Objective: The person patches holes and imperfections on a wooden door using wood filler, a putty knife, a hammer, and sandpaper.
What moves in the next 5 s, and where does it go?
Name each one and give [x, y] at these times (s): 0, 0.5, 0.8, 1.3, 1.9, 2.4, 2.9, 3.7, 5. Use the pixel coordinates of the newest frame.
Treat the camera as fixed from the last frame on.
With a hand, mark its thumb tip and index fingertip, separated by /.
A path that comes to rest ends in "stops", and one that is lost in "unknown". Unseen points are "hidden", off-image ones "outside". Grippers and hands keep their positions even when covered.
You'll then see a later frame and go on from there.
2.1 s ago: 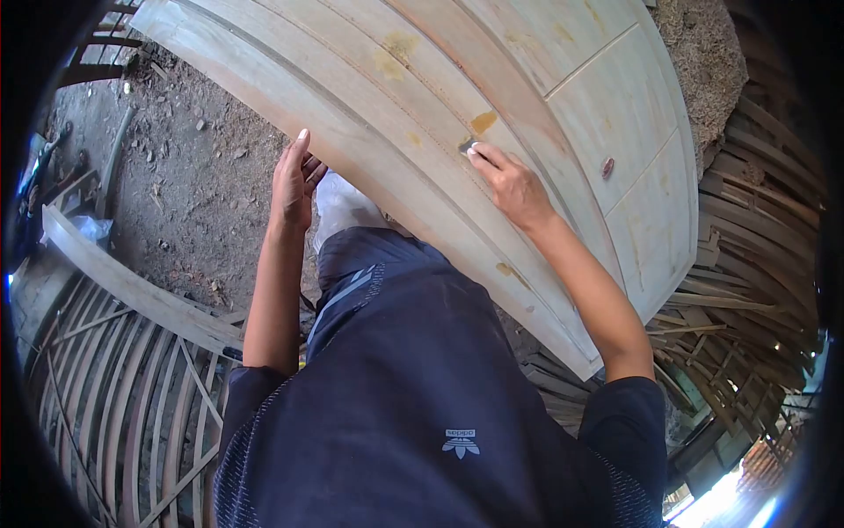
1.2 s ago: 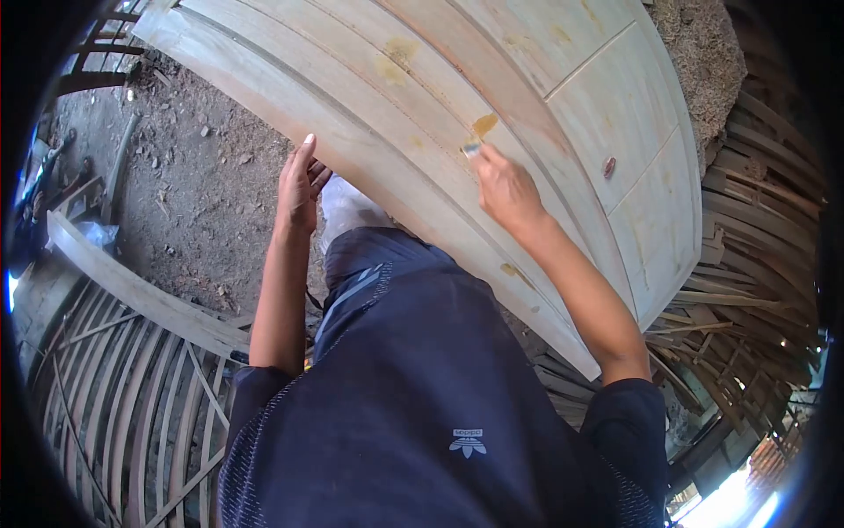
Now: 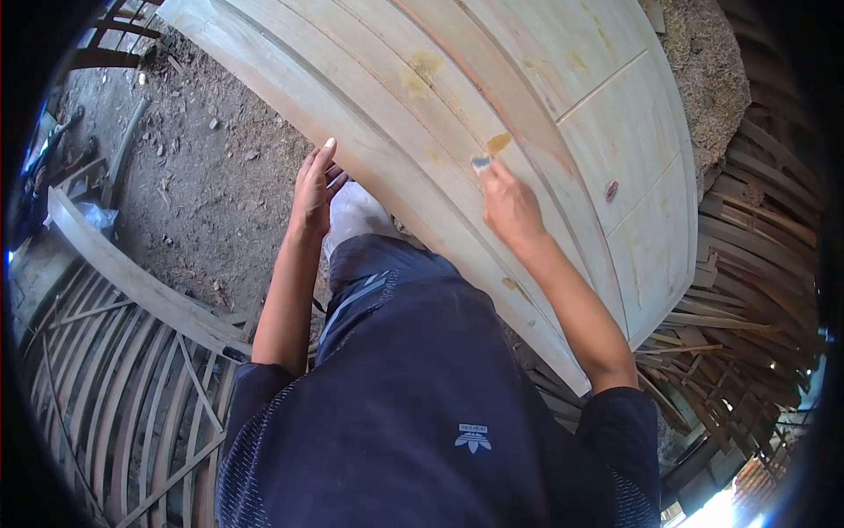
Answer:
putty knife: [484, 165] [488, 157] [477, 113] [448, 56] [455, 77] [430, 67] [447, 77] [424, 61] [428, 56]
right hand: [498, 192]/[488, 176] [508, 189]/[500, 182] [498, 141]/[485, 127] [468, 75]/[457, 69] [472, 78]/[457, 75] [463, 83]/[443, 76] [469, 83]/[455, 81] [463, 77]/[444, 74] [465, 79]/[448, 74]

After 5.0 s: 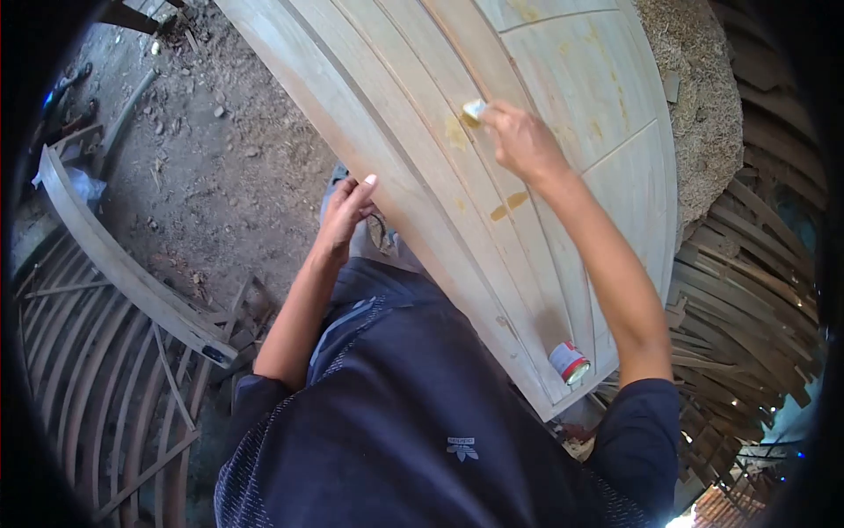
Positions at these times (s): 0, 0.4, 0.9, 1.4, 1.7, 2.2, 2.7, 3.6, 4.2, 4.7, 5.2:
putty knife: [477, 111] [431, 105] [432, 122] [471, 209] [473, 339] [500, 404] [472, 437] [564, 427] [592, 408] [643, 373] [649, 342]
red and white wood filler can: [570, 363] [570, 363] [570, 363] [570, 363] [570, 363] [570, 363] [572, 365] [583, 364] [638, 342] stops
left hand: [370, 177]/[375, 179] [367, 176]/[373, 178] [373, 183]/[375, 183] [376, 181]/[382, 188] [414, 199]/[405, 187] [490, 367]/[481, 355] [552, 401]/[583, 387] [577, 390]/[603, 381] [629, 358]/[648, 347] [624, 361]/[649, 347] [536, 406]/[539, 405]
right hand: [507, 142]/[492, 132] [451, 138]/[438, 121] [451, 134]/[438, 128] [482, 233]/[475, 217] [471, 346]/[478, 331] [498, 414]/[504, 405] [484, 445]/[491, 433] [571, 434]/[575, 424] [605, 406]/[605, 397] [644, 377]/[647, 368] [649, 345]/[654, 339]

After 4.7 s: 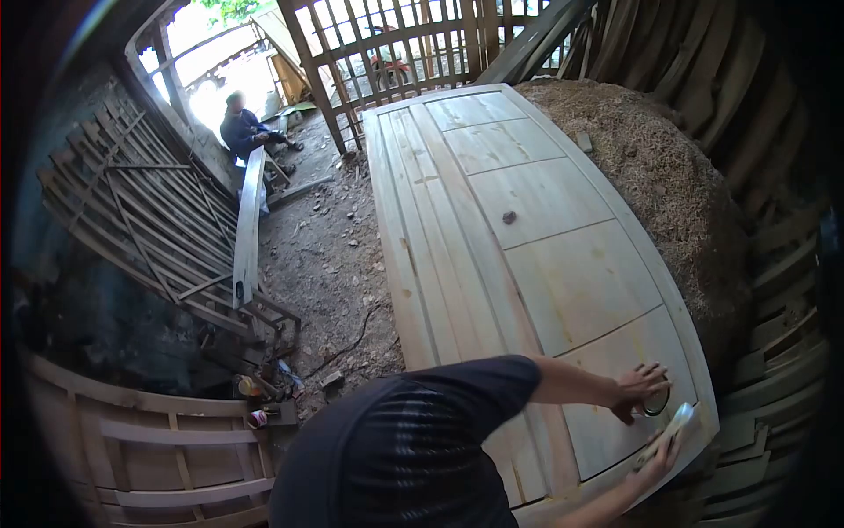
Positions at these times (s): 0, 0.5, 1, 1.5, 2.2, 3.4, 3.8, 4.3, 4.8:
putty knife: [667, 434] [666, 386] [666, 407] stops
small folded brown sandpaper: [509, 216] [509, 216] [509, 216] [509, 216] [485, 197] [377, 176] [384, 186] stops
left hand: [623, 424]/[663, 380] [403, 357]/[398, 316] [344, 301]/[335, 275] [333, 255]/[332, 233] [346, 212]/[349, 196] [369, 168]/[385, 171] [378, 179]/[390, 184] [378, 187]/[383, 192] [377, 189]/[384, 195]
right hand: [669, 437]/[675, 427] [668, 389]/[677, 383] [609, 348]/[607, 360] [483, 230]/[486, 243] [476, 194]/[483, 196] [375, 173]/[379, 173] [377, 183]/[383, 184] [379, 187]/[383, 193] [383, 188]/[385, 191]

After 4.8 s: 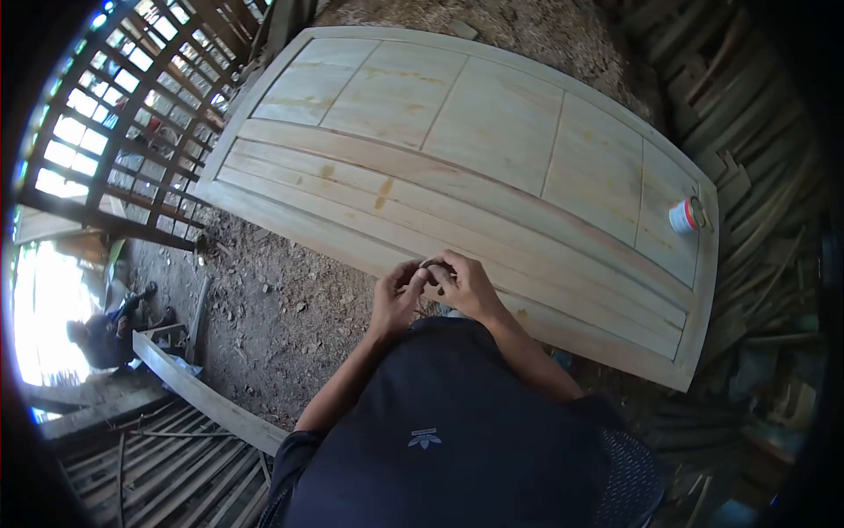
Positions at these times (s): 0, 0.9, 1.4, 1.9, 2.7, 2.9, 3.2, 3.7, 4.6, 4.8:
small folded brown sandpaper: [431, 268] [478, 238] [488, 206] [353, 162] [353, 163] [348, 163] [369, 167] [335, 160] [371, 169] [331, 160]
left hand: [422, 271]/[426, 266] [446, 268]/[443, 258] [373, 310]/[362, 303] [360, 323]/[354, 321] [367, 366]/[365, 369] [374, 362]/[372, 366] [375, 349]/[372, 353] [384, 343]/[379, 346] stops
right hand: [434, 265]/[432, 264] [479, 241]/[479, 238] [490, 208]/[490, 199] [358, 163]/[358, 159] [352, 164]/[352, 160] [351, 164]/[350, 159] [367, 167]/[367, 161] [344, 162]/[343, 157] [367, 168]/[366, 163] [340, 162]/[339, 157]

